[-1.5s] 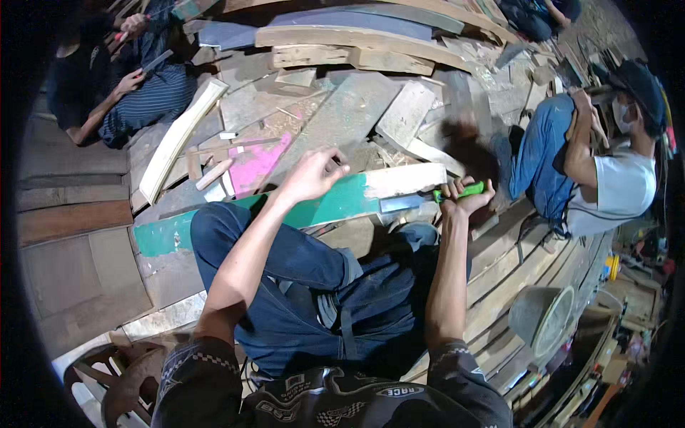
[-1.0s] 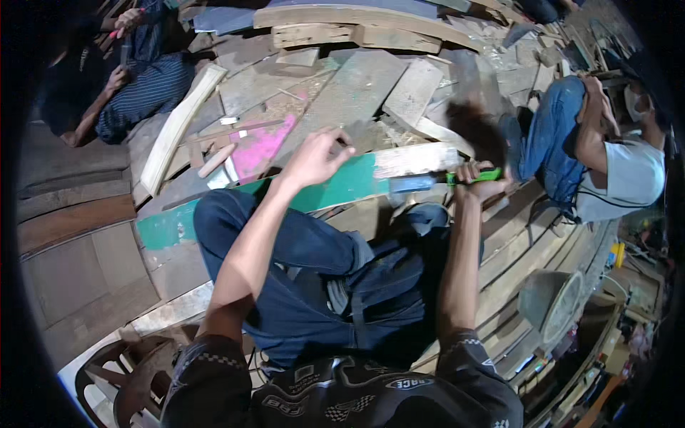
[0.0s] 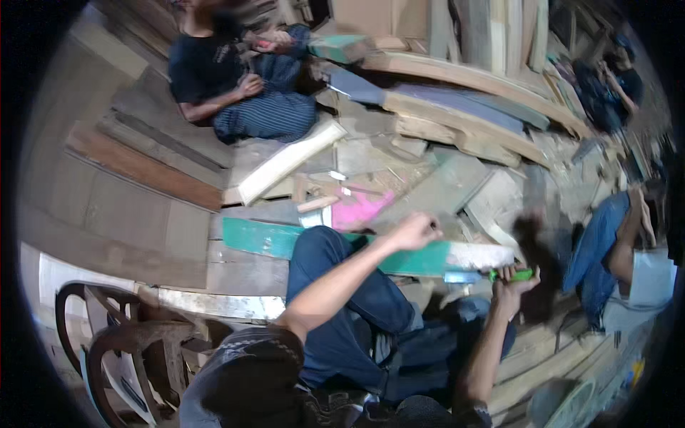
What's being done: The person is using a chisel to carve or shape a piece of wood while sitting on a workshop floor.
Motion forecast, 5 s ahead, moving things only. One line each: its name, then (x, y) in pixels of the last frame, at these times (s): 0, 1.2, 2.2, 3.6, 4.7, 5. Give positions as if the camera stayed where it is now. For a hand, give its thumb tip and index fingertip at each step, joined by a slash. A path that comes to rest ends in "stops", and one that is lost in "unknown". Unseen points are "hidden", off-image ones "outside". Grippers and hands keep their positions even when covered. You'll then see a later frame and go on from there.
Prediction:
green-handled chisel: (489, 276) (496, 284) (482, 294) (490, 272) stops
right hand: (540, 267)/(522, 269) (520, 278)/(500, 270) (511, 289)/(488, 282) (544, 262)/(523, 264) stops

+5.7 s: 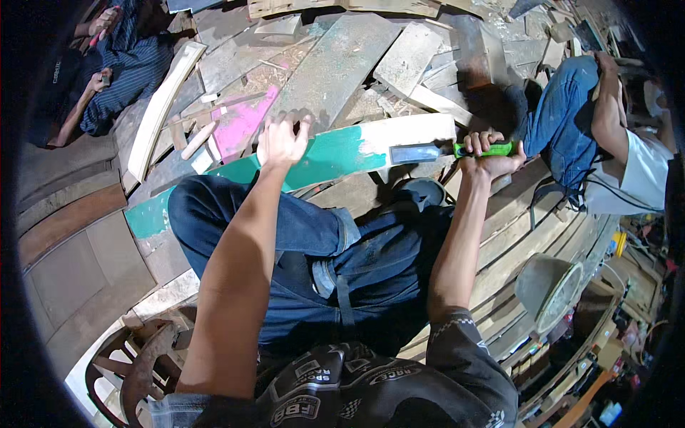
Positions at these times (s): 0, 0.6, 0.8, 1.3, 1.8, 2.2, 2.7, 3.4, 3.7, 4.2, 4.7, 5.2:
left hand: (307, 118)/(295, 116) (308, 119)/(295, 116) (310, 115)/(299, 114) (316, 121)/(302, 118) (312, 120)/(299, 117) (313, 118)/(301, 115) (310, 121)/(297, 119) (315, 122)/(301, 120) (316, 129)/(306, 129) (304, 124)/(296, 124) (307, 126)/(294, 127) (308, 127)/(296, 130)
right hand: (524, 143)/(496, 142) (522, 144)/(495, 143) (513, 139)/(484, 140) (521, 142)/(497, 141) (513, 137)/(483, 128) (479, 137)/(459, 131) (474, 133)/(446, 133) (525, 146)/(488, 130) (525, 153)/(496, 148) (527, 146)/(497, 141) (528, 152)/(494, 142) (529, 145)/(497, 139)

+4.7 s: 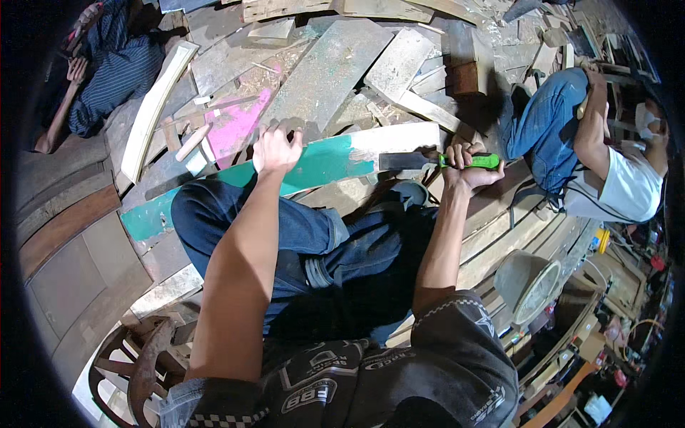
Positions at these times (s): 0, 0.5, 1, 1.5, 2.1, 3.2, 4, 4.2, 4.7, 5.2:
green-handled chisel: (438, 160) (442, 159) (440, 155) (439, 153) (418, 150) (432, 171) (469, 6) (472, 27) (431, 156) (425, 144)
left hand: (298, 131)/(285, 131) (299, 132)/(286, 134) (299, 131)/(285, 132) (296, 131)/(282, 131) (299, 130)/(287, 128) (314, 130)/(301, 135) (305, 129)/(292, 129) (310, 133)/(299, 133) (302, 131)/(293, 130) (301, 131)/(290, 133)
right hand: (507, 161)/(475, 152) (509, 154)/(478, 148) (507, 155)/(477, 148) (508, 151)/(477, 146) (487, 143)/(456, 139) (495, 162)/(453, 141) outside outside (505, 156)/(469, 142) (496, 147)/(462, 134)

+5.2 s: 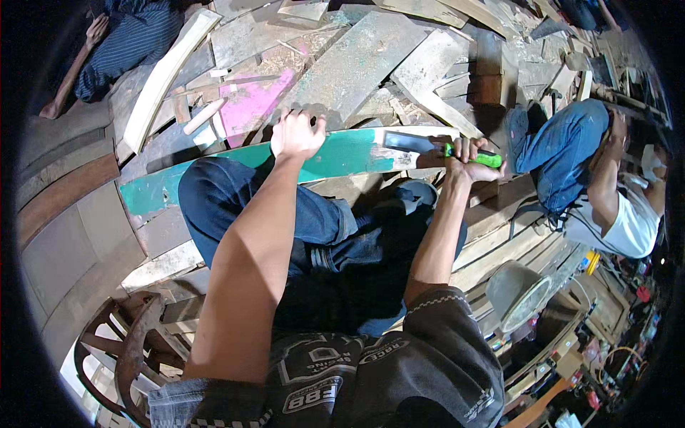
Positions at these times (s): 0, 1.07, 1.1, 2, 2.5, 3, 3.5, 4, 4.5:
green-handled chisel: (443, 149) (444, 148) (438, 147) (436, 139) (437, 134) (446, 133) (429, 139) (418, 139) (434, 149)
right hand: (510, 162)/(481, 145) (507, 160)/(481, 145) (504, 161)/(478, 145) (506, 145)/(476, 133) (508, 139)/(476, 125) (515, 137)/(483, 122) (497, 138)/(469, 132) (491, 137)/(458, 128) (504, 159)/(472, 144)

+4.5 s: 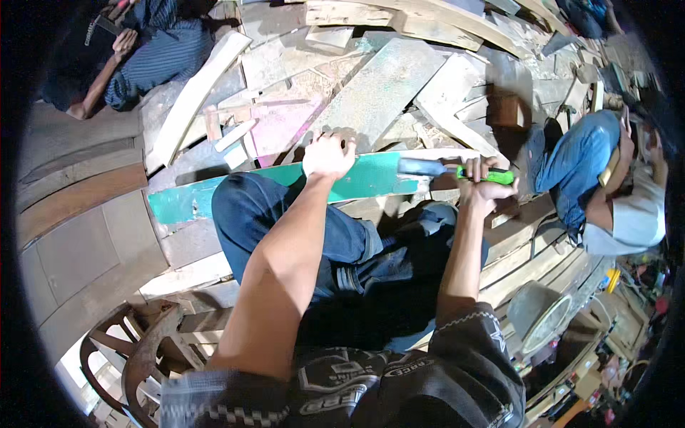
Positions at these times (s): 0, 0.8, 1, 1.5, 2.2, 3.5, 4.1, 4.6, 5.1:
green-handled chisel: (455, 171) (430, 232) (433, 222) (436, 216) (446, 205) (446, 198) (448, 198) (440, 200) (437, 212)
left hand: (351, 142)/(339, 138) (316, 111)/(306, 106) (288, 97)/(284, 95) (277, 105)/(272, 103) (271, 101)/(265, 102) (403, 125)/(404, 105) (367, 168)/(355, 138) (366, 192)/(353, 139) (376, 151)/(352, 137)
right hand: (521, 177)/(490, 164) (442, 246)/(436, 226) (451, 233)/(443, 218) (468, 221)/(454, 212) (457, 213)/(455, 206) (463, 211)/(458, 202) (465, 210)/(459, 200) (453, 212)/(453, 198) (452, 229)/(447, 216)

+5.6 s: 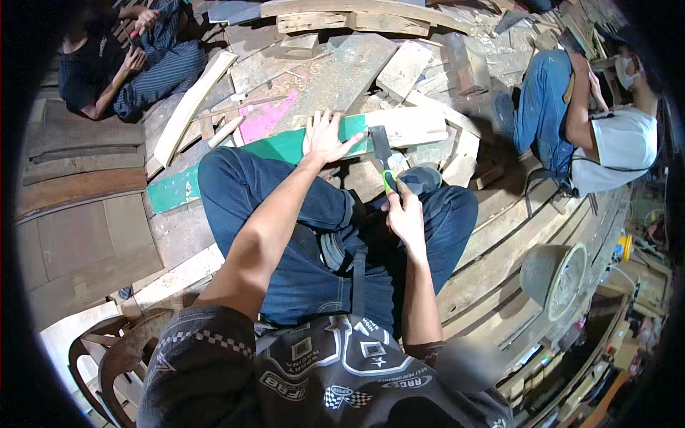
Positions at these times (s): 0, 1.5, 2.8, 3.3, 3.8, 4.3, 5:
green-handled chisel: (386, 171) (376, 166) (377, 179) stops
left hand: (360, 137)/(342, 115) (359, 121)/(344, 112) (366, 131)/(341, 111) (362, 136)/(343, 113) (368, 136)/(344, 113) stops
right hand: (391, 191)/(392, 180) (377, 188)/(386, 167) (374, 203)/(388, 183) (369, 204)/(381, 177) stops

